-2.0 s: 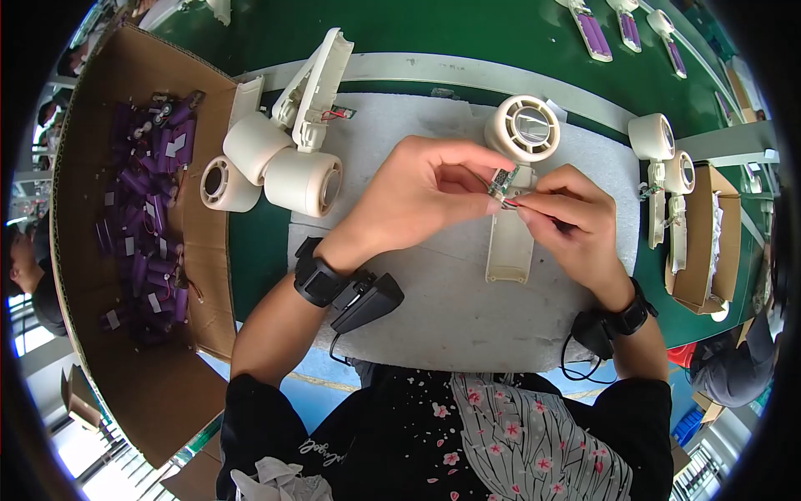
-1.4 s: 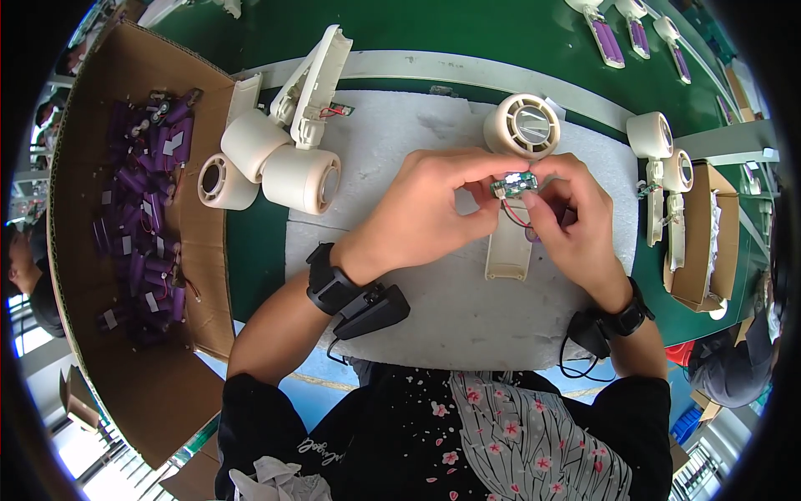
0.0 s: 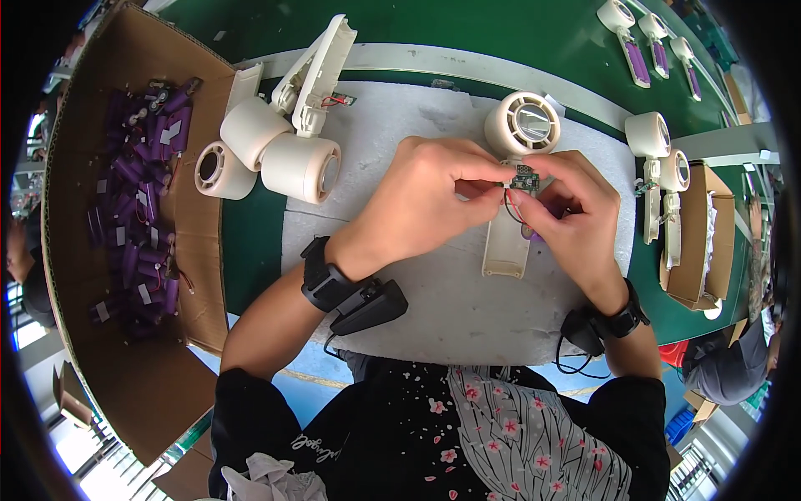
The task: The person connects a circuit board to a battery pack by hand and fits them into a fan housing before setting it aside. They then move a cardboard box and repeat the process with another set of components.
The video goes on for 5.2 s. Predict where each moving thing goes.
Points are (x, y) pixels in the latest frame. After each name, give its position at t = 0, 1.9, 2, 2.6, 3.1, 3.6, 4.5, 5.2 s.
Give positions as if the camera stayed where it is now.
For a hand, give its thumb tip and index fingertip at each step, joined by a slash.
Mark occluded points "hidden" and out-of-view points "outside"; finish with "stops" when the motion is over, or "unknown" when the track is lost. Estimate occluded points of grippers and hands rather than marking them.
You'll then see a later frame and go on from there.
white fan housing: (517, 157) (513, 166) (513, 166) (516, 167) (503, 154) (500, 150) (500, 151) (507, 151)
small green circuit board: (522, 179) (512, 189) (512, 189) (513, 196) (502, 174) (499, 172) (497, 175) (493, 174)
purple battery pack: (543, 220) (552, 212) (552, 212) (546, 223) (557, 212) (545, 192) stops
white adhesive backing paper: hidden hidden hidden hidden (563, 213) (556, 186) (557, 185) (574, 184)
left hand: (491, 194)/(513, 168) (497, 208)/(519, 167) (495, 207)/(518, 167) (500, 195)/(522, 186) (485, 195)/(516, 171) (480, 188)/(506, 163) (479, 191)/(506, 170) (474, 189)/(500, 167)
right hand: (517, 195)/(525, 160) (524, 194)/(527, 177) (524, 193)/(528, 178) (527, 204)/(537, 189) (543, 233)/(543, 180) (560, 209)/(565, 194) (561, 210)/(561, 197) (558, 210)/(565, 207)

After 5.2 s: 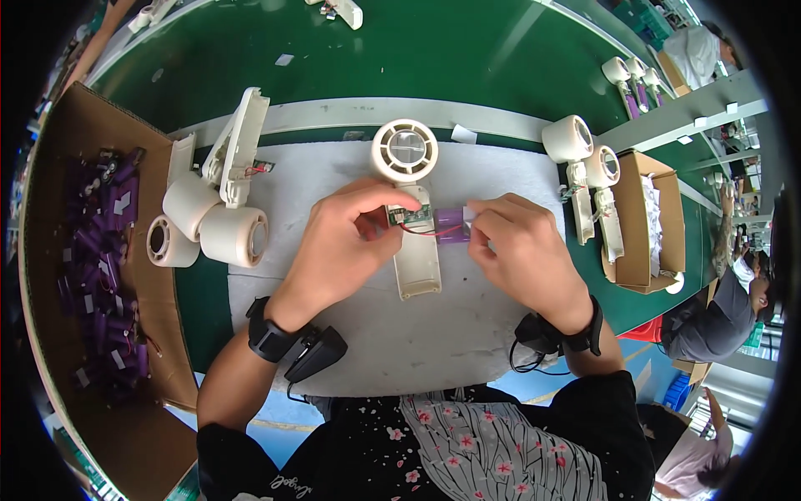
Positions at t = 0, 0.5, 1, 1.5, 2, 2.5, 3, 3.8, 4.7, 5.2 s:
white fan housing: (411, 194) (386, 196) (376, 202) (381, 198) (374, 200) (362, 206) (345, 213) (330, 219) (314, 202) (316, 219)
small green circuit board: (409, 214) (414, 214) (415, 213) (412, 209) (414, 213) (422, 215) (427, 212) hidden (416, 215) (416, 213)
purple battery pack: (458, 224) (466, 222) (469, 224) (469, 235) (465, 277) (466, 258) (424, 268) (410, 261) (384, 251) (368, 271)
white adhesive backing paper: (469, 217) (462, 221) (514, 115) (519, 64) stops
left hand: (394, 232)/(415, 206) (397, 230)/(419, 207) (398, 232)/(419, 207) (397, 225)/(417, 200) (408, 231)/(422, 201) (411, 232)/(425, 202) (406, 227)/(421, 203) (405, 225)/(427, 202) (416, 252)/(430, 200) (417, 251)/(426, 204)
right hand: (482, 235)/(487, 230) (491, 223)/(493, 215) (526, 175)/(518, 171) (469, 259)/(449, 210) (496, 317)/(436, 224) (497, 306)/(449, 206) (452, 310)/(432, 236) (450, 289)/(433, 249) (439, 291)/(432, 230) (440, 291)/(421, 222)

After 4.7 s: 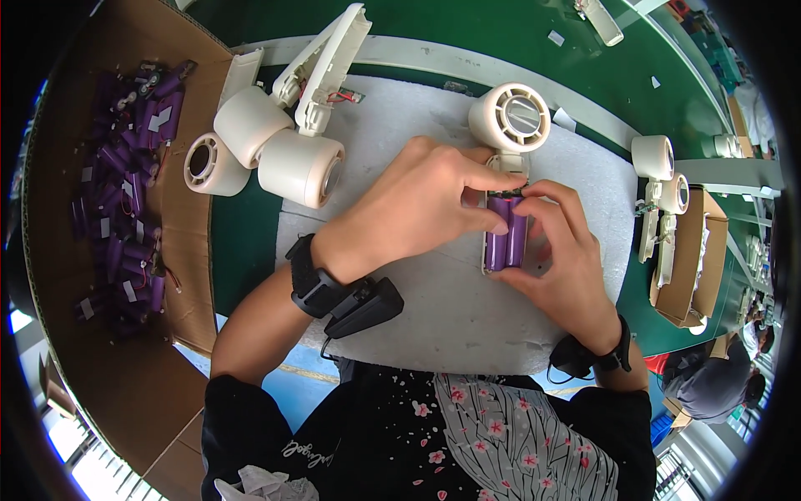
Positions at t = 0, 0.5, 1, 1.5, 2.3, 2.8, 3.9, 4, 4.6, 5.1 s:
white fan housing: (508, 164) (467, 193) (398, 210) outside stops
purple battery pack: (506, 232) (485, 258) (437, 280) outside stops
white fan housing: (595, 15) (595, 15) (595, 15) (600, 6) (558, 51) (352, 52) (380, 56) stops
white fan housing: hidden hidden outside outside outside outside outside outside (547, 100) (516, 224)
left hand: (496, 230)/(524, 180) (497, 229)/(516, 183) (502, 217)/(524, 177) (493, 169)/(498, 136) (512, 208)/(515, 195) (520, 246)/(512, 235) (517, 245)/(488, 239) (519, 242)/(491, 237) (552, 186)/(533, 161) (546, 225)/(555, 186)
right hand: (502, 274)/(517, 212) (503, 275)/(508, 201) (508, 266)/(507, 202) (594, 30)/(609, 12) (604, 56)/(593, 65) (394, 104)/(389, 96) outside outside (594, 152)/(597, 138) (489, 326)/(471, 291)

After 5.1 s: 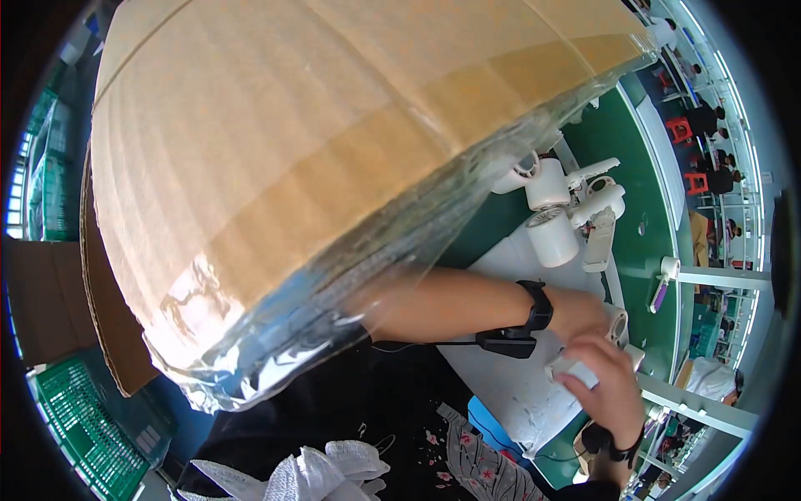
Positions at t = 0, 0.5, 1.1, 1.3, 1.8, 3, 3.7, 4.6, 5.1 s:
white fan housing: (606, 341) (573, 355) (594, 332) (590, 334) (597, 338) stops
purple battery pack: hidden hidden (660, 221) (633, 332) (586, 367) (575, 372) (573, 368) (574, 367) (589, 376)
left hand: (583, 353)/(596, 338) (583, 339)/(599, 332) (576, 339)/(583, 339) (566, 343)/(573, 340) (560, 349)/(568, 339) (557, 345)/(572, 344) (560, 333)/(574, 343) (565, 347)/(575, 349) (560, 345)/(570, 343)
right hand: (559, 383)/(570, 359) (432, 153)/(426, 125) (719, 195)/(701, 177) (693, 283)/(680, 278) (614, 345)/(602, 343) (558, 353)/(580, 358) (558, 353)/(579, 357) (560, 352)/(577, 348) (574, 363)/(590, 357)

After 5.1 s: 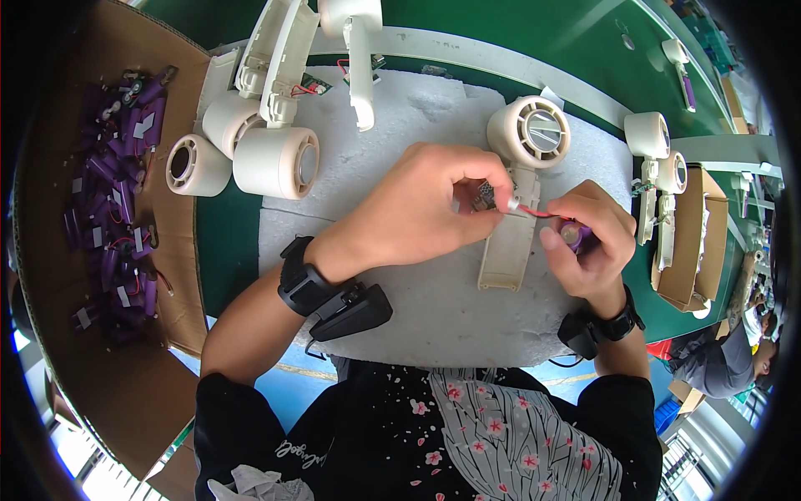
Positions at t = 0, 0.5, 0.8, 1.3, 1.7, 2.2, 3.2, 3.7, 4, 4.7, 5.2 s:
purple battery pack: (574, 235) (560, 223) (558, 226) (555, 235) (557, 231) (556, 230) (561, 235) (564, 237) (553, 228) (560, 220) (562, 219)
small green circuit board: (486, 195) (480, 194) (480, 194) (484, 192) (487, 190) (490, 188) (501, 190) (514, 200) (520, 196) (529, 191) (529, 194)
left hand: (491, 222)/(502, 210) (505, 216)/(499, 203) (503, 211)/(497, 201) (499, 210)/(498, 202) (499, 211)/(500, 200) (484, 216)/(512, 185) (489, 217)/(520, 177) (483, 215)/(540, 183) (487, 210)/(528, 182) (493, 207)/(522, 180) (495, 205)/(524, 180)
right hand: (537, 230)/(552, 207) (531, 209)/(536, 194) (524, 214)/(528, 201) (520, 219)/(524, 208) (523, 213)/(524, 200) (521, 216)/(517, 204) (522, 223)/(526, 214) (520, 224)/(527, 210) (512, 222)/(532, 177) (516, 211)/(535, 171) (517, 208)/(535, 177)

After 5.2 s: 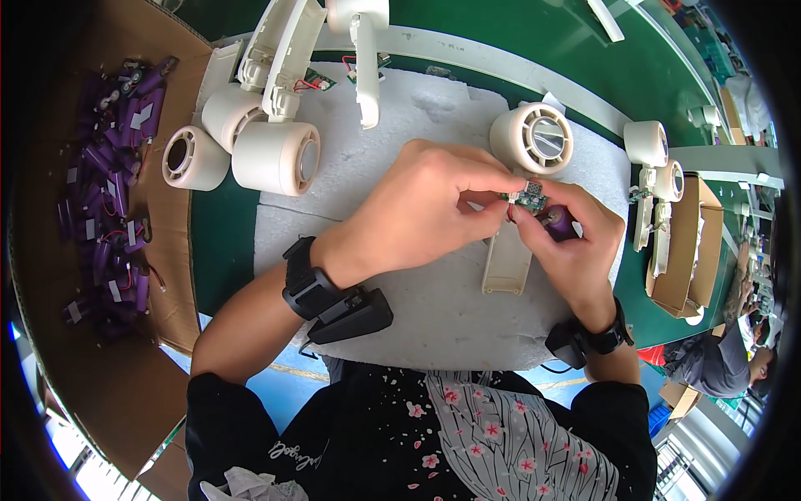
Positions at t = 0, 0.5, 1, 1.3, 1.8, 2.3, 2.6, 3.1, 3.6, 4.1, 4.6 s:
purple battery pack: (561, 223) (564, 223) (562, 222) (561, 221) (560, 220) (571, 221) (569, 228) (566, 227) (561, 230) (559, 233) (555, 244)
small green circuit board: (529, 198) (530, 197) (530, 197) (531, 198) (530, 195) (530, 198) (524, 206) (521, 205) (516, 207) (518, 204) (520, 214)
left hand: (496, 207)/(525, 184) (494, 206)/(524, 188) (495, 208)/(524, 188) (495, 206)/(524, 186) (496, 205)/(522, 186) (500, 211)/(520, 192) (493, 222)/(519, 195) (497, 232)/(525, 187) (496, 229)/(527, 186) (493, 215)/(526, 186) (494, 213)/(529, 202)
right hand: (516, 211)/(535, 181) (518, 214)/(539, 181) (521, 212)/(540, 176) (522, 212)/(539, 176) (521, 209)/(536, 175) (529, 212)/(539, 182) (532, 220)/(538, 195) (528, 219)/(539, 195) (526, 218)/(534, 196) (526, 214)/(534, 195) (521, 264)/(530, 206)

